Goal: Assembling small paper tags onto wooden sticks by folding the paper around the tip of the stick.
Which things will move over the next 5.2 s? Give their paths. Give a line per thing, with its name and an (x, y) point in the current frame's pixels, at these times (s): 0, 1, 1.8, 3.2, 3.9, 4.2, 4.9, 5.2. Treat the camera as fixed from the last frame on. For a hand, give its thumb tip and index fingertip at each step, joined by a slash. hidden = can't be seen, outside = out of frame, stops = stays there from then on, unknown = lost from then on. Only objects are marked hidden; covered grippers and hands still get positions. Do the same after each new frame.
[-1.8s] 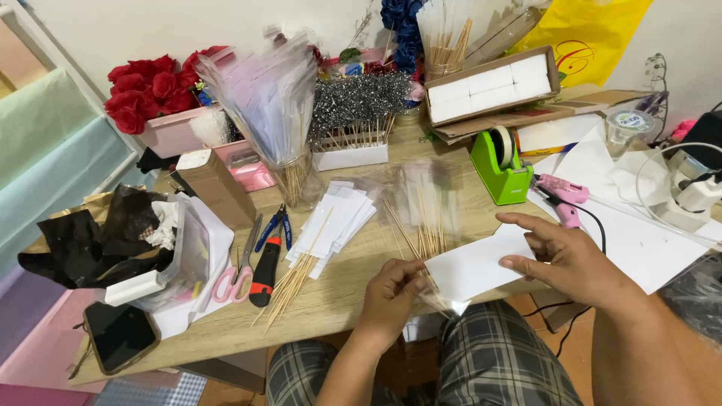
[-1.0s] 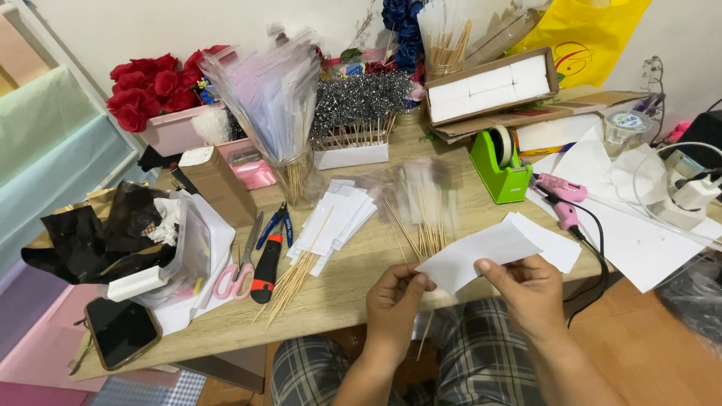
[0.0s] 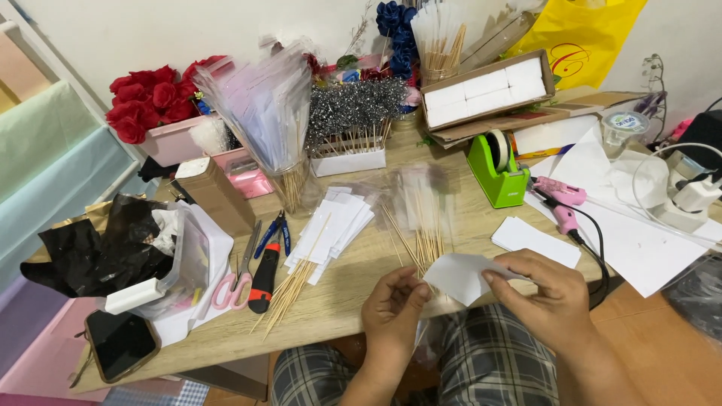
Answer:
white paper slip: (470, 274) (472, 268) (469, 270) (470, 281) (481, 271) (504, 259) (526, 285) (507, 293)
wooden stick with clear plastic sleeve: (430, 316) (429, 306) (430, 312) (434, 322) (432, 308) (464, 309) (437, 298) (416, 301)
left hand: (427, 289)/(416, 270) (428, 285)/(419, 267) (430, 291)/(424, 276) (434, 296)/(430, 283) (437, 309)/(407, 269) (458, 333)/(457, 322) (393, 311)/(401, 303) (349, 310)/(372, 299)
right hand: (487, 278)/(489, 265) (478, 274)/(475, 267) (488, 277)/(499, 242) (490, 292)/(498, 253) (502, 288)/(541, 223) (522, 270)/(562, 216) (584, 281)/(564, 281) (558, 287)/(548, 274)

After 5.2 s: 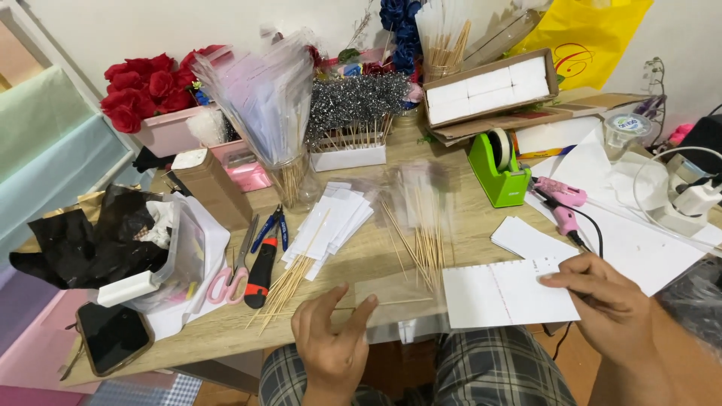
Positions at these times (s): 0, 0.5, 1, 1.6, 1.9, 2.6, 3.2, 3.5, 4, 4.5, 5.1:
white paper slip: (509, 293) (479, 286) (491, 281) (495, 283) (493, 287) (486, 289) (473, 283) (456, 273) (450, 300) (445, 311) (442, 311)
wooden stick with clear plastic sleeve: (417, 300) (401, 299) (409, 296) (408, 295) (409, 291) (406, 294) (401, 280) (400, 260) (403, 293) (396, 298) (393, 299)
left hand: (349, 308)/(373, 297) (343, 303)/(363, 300) (358, 310)/(355, 285) (375, 308)/(356, 311) (371, 305)/(354, 308) (367, 303)/(352, 309) (366, 284)/(351, 284) (376, 277)/(358, 261) (419, 297)/(435, 288) (418, 298)/(426, 294) (418, 304)/(425, 296)
right hand: (560, 288)/(551, 275) (517, 295)/(518, 274) (518, 282)/(525, 259) (529, 281)/(529, 269) (532, 290)/(524, 275) (532, 293)/(526, 274) (515, 285)/(513, 273) (489, 290)/(491, 275) (483, 312)/(485, 291) (475, 323)/(477, 315) (477, 322)/(476, 307)

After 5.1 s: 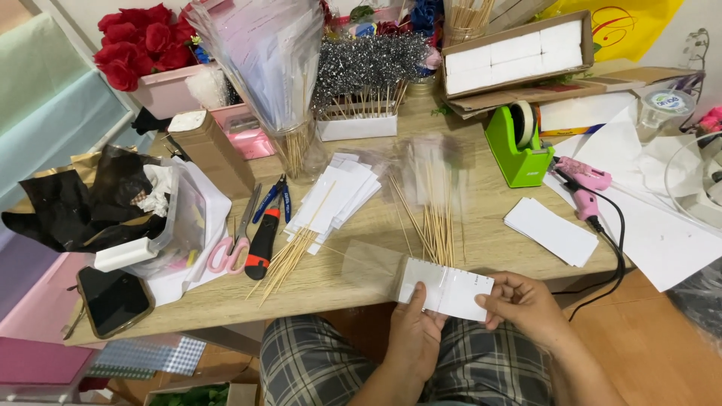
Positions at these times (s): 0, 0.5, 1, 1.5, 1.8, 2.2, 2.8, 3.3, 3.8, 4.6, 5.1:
white paper slip: (444, 290) (437, 289) (426, 286) (417, 283) (413, 282) (409, 277) (417, 278) (415, 277) (479, 308) (489, 317) (436, 235)
wooden stick with clear plastic sleeve: (395, 275) (399, 276) (395, 272) (398, 274) (399, 274) (403, 275) (413, 276) (412, 276) (474, 306) (484, 316) (430, 237)
left hand: (420, 283)/(428, 274) (431, 287)/(431, 276) (426, 281)/(432, 273) (432, 286)/(435, 275) (438, 288)/(447, 276) (443, 291)/(452, 276) (460, 298)/(472, 293) (462, 303)/(470, 292) (389, 301)/(388, 268) (373, 284)/(376, 278) (325, 280)/(342, 264)
right hand: (479, 303)/(480, 288) (470, 304)/(469, 291) (470, 307)/(465, 288) (459, 304)/(458, 265) (454, 305)/(457, 258) (449, 304)/(453, 256) (445, 299)/(447, 262) (440, 298)/(444, 259) (527, 323)/(519, 298) (534, 321)/(523, 295) (534, 263)/(502, 252)

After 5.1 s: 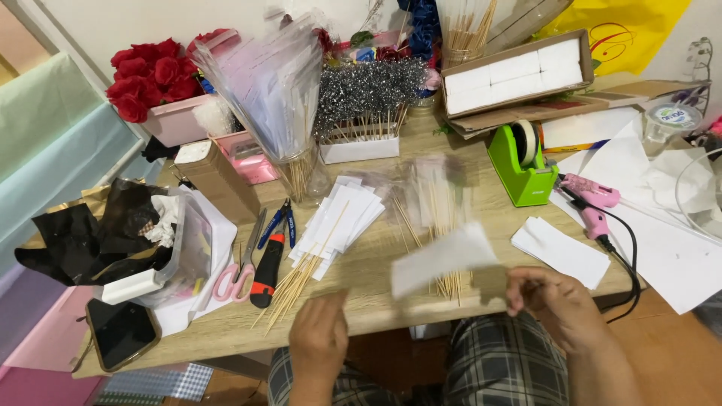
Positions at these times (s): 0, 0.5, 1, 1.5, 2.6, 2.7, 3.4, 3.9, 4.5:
white paper slip: (443, 259) (340, 214) stops
wooden stick with clear plastic sleeve: (438, 262) (338, 218) stops
wooden stick with clear plastic sleeve: hidden (452, 223) (462, 219) (455, 218) (377, 284) (385, 271) (346, 299) (360, 304) (400, 313)
white paper slip: hidden (561, 252) (561, 252) (561, 252) (561, 252) (561, 252) (555, 246) (548, 246) (583, 277)
left hand: (332, 308)/(349, 292) (289, 299)/(287, 276) (305, 285)/(296, 270) (366, 291)/(362, 276) (382, 293)/(370, 267) (387, 304)/(389, 274) (334, 316)/(337, 288) (339, 322)/(348, 305) (381, 325)/(385, 312)
right hand: (545, 289)/(511, 277) (447, 269)/(466, 284) (464, 264)/(468, 276) (470, 258)/(475, 274) (446, 331)/(449, 317) (493, 279)/(505, 247) (547, 264)/(548, 241) (574, 260)/(561, 247) (577, 285)/(607, 272)

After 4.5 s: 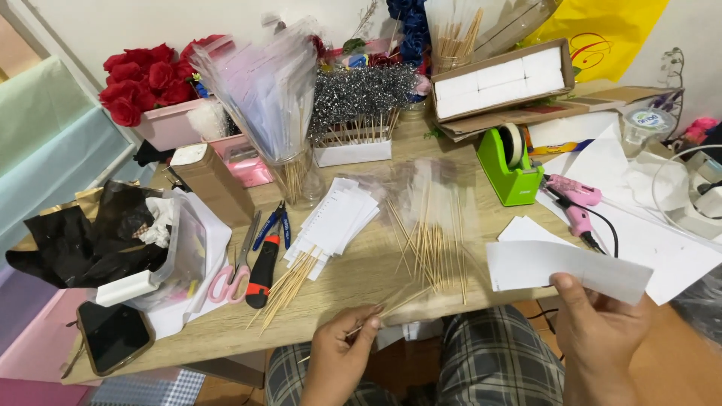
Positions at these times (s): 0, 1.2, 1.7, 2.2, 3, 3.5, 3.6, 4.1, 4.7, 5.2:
wooden stick with clear plastic sleeve: (395, 308) (412, 300) (413, 299) (410, 301) (403, 304) (408, 306) (406, 306) (388, 301) (380, 291) (380, 293)
white paper slip: (567, 268) (556, 268) (545, 276) (532, 262) (523, 257) (503, 249) (500, 250) (491, 247) (456, 254) (458, 257)
left hand: (376, 320)/(380, 308) (396, 315)/(400, 304) (397, 315)/(401, 303) (383, 317)/(384, 300) (378, 317)/(380, 299) (382, 320)/(386, 302) (381, 319)/(384, 304) (368, 313)/(365, 291) (362, 299)/(351, 273) (361, 299)/(356, 280)
right hand: (563, 276)/(590, 264) (550, 272)/(572, 289) (542, 278)/(570, 287) (535, 272)/(563, 249) (527, 269)/(549, 241) (507, 264)/(525, 240) (505, 265)/(522, 240) (495, 263)/(513, 242) (463, 272)/(474, 239) (469, 269)/(475, 237)

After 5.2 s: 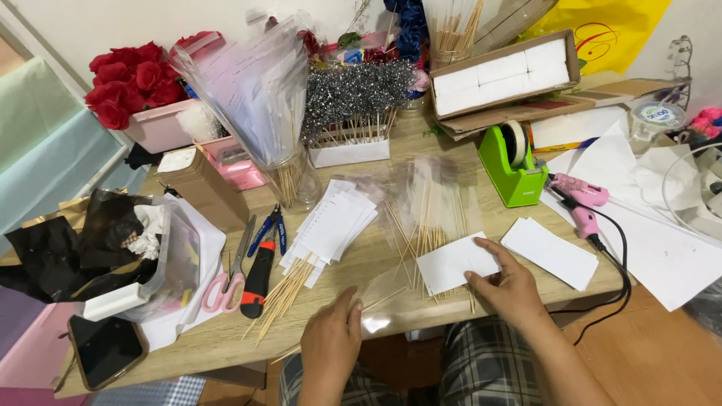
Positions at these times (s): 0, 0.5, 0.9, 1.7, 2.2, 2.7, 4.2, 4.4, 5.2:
wooden stick with clear plastic sleeve: (378, 301) (378, 303) (378, 305) (390, 305) (408, 312) (417, 318) (431, 330) (451, 318) (473, 329)
white paper slip: (458, 263) (456, 270) (456, 275) (465, 280) (455, 295) (463, 302) (462, 319) (490, 304) (510, 321)
left hand: (358, 307)/(353, 287) (356, 307)/(358, 299) (357, 309)/(358, 299) (359, 311)/(360, 297) (375, 317)/(376, 304) (376, 320)/(382, 308) (391, 339)/(371, 297) (398, 358)/(382, 304) (407, 339)/(413, 330)
right hand: (469, 275)/(475, 241) (476, 268)/(479, 241) (488, 269)/(486, 254) (503, 273)/(506, 265) (493, 290)/(494, 283) (519, 294)/(508, 277) (517, 317)/(506, 289) (532, 307)/(524, 279) (571, 324)/(561, 291)

